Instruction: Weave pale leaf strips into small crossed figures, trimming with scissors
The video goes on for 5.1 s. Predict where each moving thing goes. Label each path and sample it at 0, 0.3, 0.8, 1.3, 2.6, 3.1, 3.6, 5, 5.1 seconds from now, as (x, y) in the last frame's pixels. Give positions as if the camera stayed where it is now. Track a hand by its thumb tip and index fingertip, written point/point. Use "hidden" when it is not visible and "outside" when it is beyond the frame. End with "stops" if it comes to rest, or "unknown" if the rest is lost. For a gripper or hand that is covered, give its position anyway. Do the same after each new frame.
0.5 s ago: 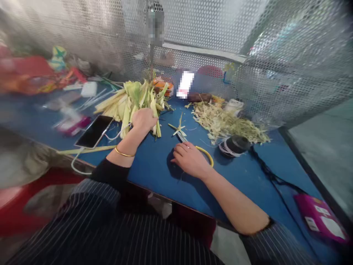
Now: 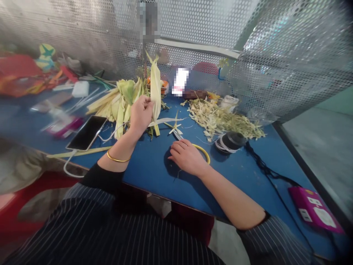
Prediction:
pale white leaf strip: (163, 121) (163, 121) (174, 115) (182, 125) (185, 129) (176, 119) (184, 111) (197, 142) (197, 145)
red and yellow handled scissors: (189, 146) (189, 146) (189, 146) (189, 146) (191, 151) (198, 151) hidden (200, 154) (200, 154)
broad yellow-green husk: (156, 90) (156, 96) (154, 103) stops
left hand: (151, 103)/(153, 104) (156, 105)/(155, 104) (173, 118)/(171, 120) (183, 129)/(178, 132) (181, 131)/(180, 135) (176, 122)/(173, 125) (183, 115)/(181, 118) (200, 141)/(194, 143) (201, 145)/(195, 147)
right hand: (169, 157)/(174, 155) (169, 157)/(173, 155) (172, 149)/(174, 146) (182, 139)/(180, 142) (195, 152)/(195, 142) (199, 155)/(197, 142) unknown

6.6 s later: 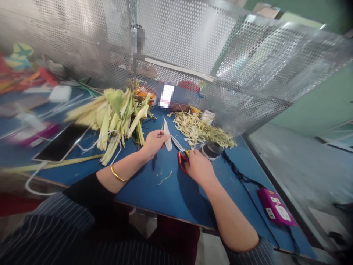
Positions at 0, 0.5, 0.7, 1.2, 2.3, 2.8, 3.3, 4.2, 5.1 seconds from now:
pale white leaf strip: (167, 136) (167, 129) (165, 126) (172, 137) (166, 148) (176, 150) (167, 131) (172, 128) (176, 130)
red and yellow handled scissors: (183, 155) (188, 149) (194, 150) (193, 154) (182, 160) stops
left hand: (171, 135)/(170, 137) (169, 133)/(167, 136) (166, 131)/(165, 132) (171, 138)/(168, 141) (174, 143)/(172, 146) (178, 156)/(175, 158) (172, 141)/(168, 144) (173, 142)/(171, 144) (175, 141)/(174, 144)
right hand: (187, 159)/(187, 155) (187, 151)/(186, 144) (186, 149)/(186, 146) (183, 152)/(185, 150) (172, 139)/(172, 140) (181, 136)/(180, 141) (182, 138)/(181, 133) (173, 147)/(170, 147) (176, 143)/(179, 140)

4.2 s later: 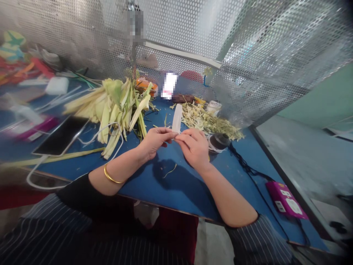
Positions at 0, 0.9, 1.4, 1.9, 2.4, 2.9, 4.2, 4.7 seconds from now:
pale white leaf strip: (177, 119) (181, 121) (179, 124) (176, 120) (178, 120) (177, 120) (180, 128) (178, 122)
right hand: (178, 140)/(175, 139) (181, 136)/(185, 132) (182, 135)/(185, 131) (180, 138)/(177, 137) (181, 138)/(176, 137) (180, 138)/(178, 138) (181, 135)/(184, 132) (180, 137)/(182, 130)

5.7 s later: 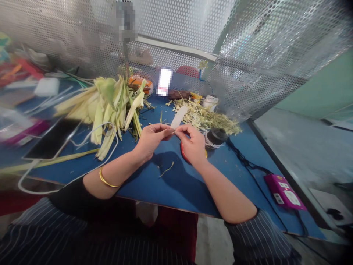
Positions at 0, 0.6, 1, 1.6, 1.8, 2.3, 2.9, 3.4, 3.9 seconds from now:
pale white leaf strip: (178, 119) (181, 123) (177, 121) (173, 118) (175, 121) (177, 122) (171, 122) (170, 122) (174, 123)
right hand: (178, 132)/(176, 133) (178, 131)/(183, 125) (178, 132)/(183, 130) (177, 133)/(175, 136) (177, 133)/(176, 135) (178, 132)/(182, 131) (177, 133)/(173, 133) (177, 133)/(175, 135) (177, 133)/(177, 132)

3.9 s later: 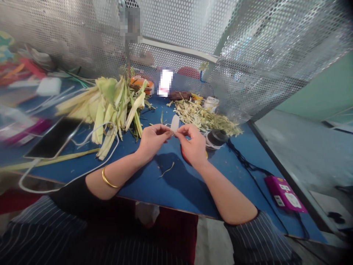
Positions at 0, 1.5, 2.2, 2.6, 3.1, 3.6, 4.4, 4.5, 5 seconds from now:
pale white leaf strip: (175, 124) (172, 125) (175, 128) (172, 126) (173, 131) (173, 132) (176, 134) (177, 134) (175, 136)
left hand: (174, 132)/(172, 133) (177, 132)/(175, 134) stops

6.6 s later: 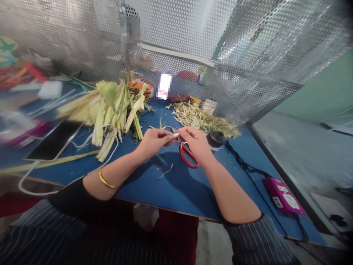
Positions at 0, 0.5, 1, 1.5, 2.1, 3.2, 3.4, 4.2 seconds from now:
pale white leaf strip: (175, 135) (174, 135) (168, 130) (162, 122) (163, 125) (170, 135) (171, 137) (173, 142)
red and yellow handled scissors: (187, 151) (187, 151) (185, 147) (180, 145) (180, 147) (184, 156) stops
left hand: (176, 136)/(176, 137) (175, 134)/(174, 137) (169, 129)/(168, 132) (163, 121)/(161, 124) (163, 124)/(163, 125) (173, 134)/(170, 137) (174, 136)/(172, 138) (176, 139)/(173, 142)
right hand: (178, 131)/(176, 133) (178, 134)/(177, 135) (188, 151)/(190, 144) (175, 148)/(177, 138) (173, 148)/(175, 141) (206, 131)/(225, 131) (206, 135)/(218, 134) (200, 143)/(198, 144)

